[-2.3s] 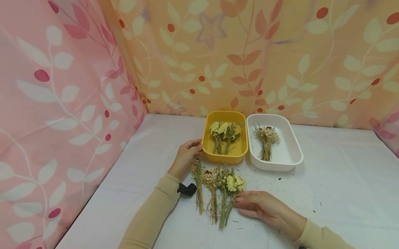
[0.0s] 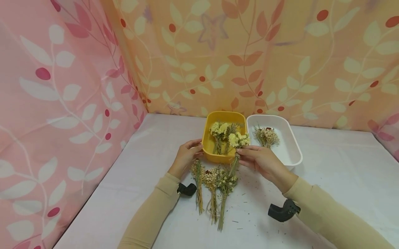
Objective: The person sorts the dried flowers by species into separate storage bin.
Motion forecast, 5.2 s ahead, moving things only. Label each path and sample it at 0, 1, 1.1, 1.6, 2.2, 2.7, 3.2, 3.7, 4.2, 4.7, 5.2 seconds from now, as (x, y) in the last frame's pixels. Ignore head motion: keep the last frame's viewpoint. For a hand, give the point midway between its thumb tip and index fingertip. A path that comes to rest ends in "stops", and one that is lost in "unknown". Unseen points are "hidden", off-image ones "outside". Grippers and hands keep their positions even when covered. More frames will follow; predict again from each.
yellow dried flower bunch: (237, 151) (224, 133) (223, 133) (222, 135) stops
right hand: (238, 151) (227, 129) (226, 129) (223, 131) (223, 134) (224, 137) (230, 158) (232, 174) (233, 189) (230, 203) (227, 205)

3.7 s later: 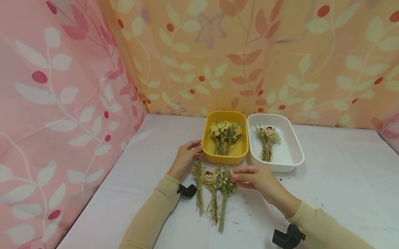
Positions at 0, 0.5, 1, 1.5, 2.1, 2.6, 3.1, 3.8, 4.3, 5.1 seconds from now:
yellow and green dried flower bunch: (224, 194) (224, 194) (224, 194) (224, 194) (224, 195) (225, 193) (232, 192) (233, 185) (234, 167) (237, 141)
right hand: (232, 175) (233, 190) (230, 205) (228, 207) (224, 204) (224, 200) (230, 200) (230, 193) (231, 174) (238, 146)

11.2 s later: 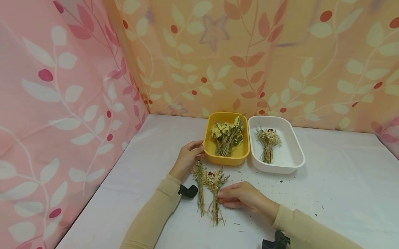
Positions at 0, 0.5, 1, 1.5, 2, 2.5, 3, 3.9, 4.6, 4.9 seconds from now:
cream dried flower bunch with red bloom: (215, 192) (214, 192) (212, 190) (211, 189) (212, 188) (220, 188) (227, 184) (250, 161) (267, 142) (268, 137)
right hand: (218, 195) (217, 191) (215, 188) (213, 186) (216, 186) (223, 187) (230, 183) (253, 158) (270, 140) (271, 133)

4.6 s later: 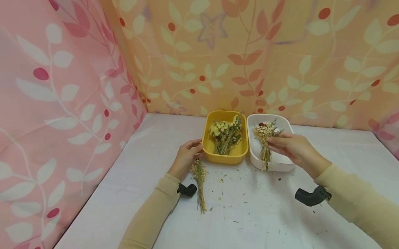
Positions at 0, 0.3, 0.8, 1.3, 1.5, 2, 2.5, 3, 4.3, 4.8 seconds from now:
right hand: (268, 138) (269, 132) (269, 131) (267, 135) (265, 136) (271, 135) (254, 145) (232, 167) (199, 178) (197, 179)

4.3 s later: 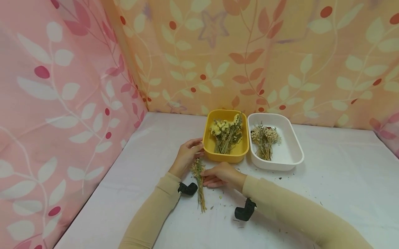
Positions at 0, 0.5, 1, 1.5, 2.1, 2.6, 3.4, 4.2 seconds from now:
slim cream and green dried flower bunch: (199, 181) (199, 180) (206, 186) (215, 193) (231, 185) (244, 173) (260, 152) (272, 134)
right hand: (199, 177) (197, 178) (205, 182) (214, 188) (232, 180) (246, 169) (264, 151) (277, 131)

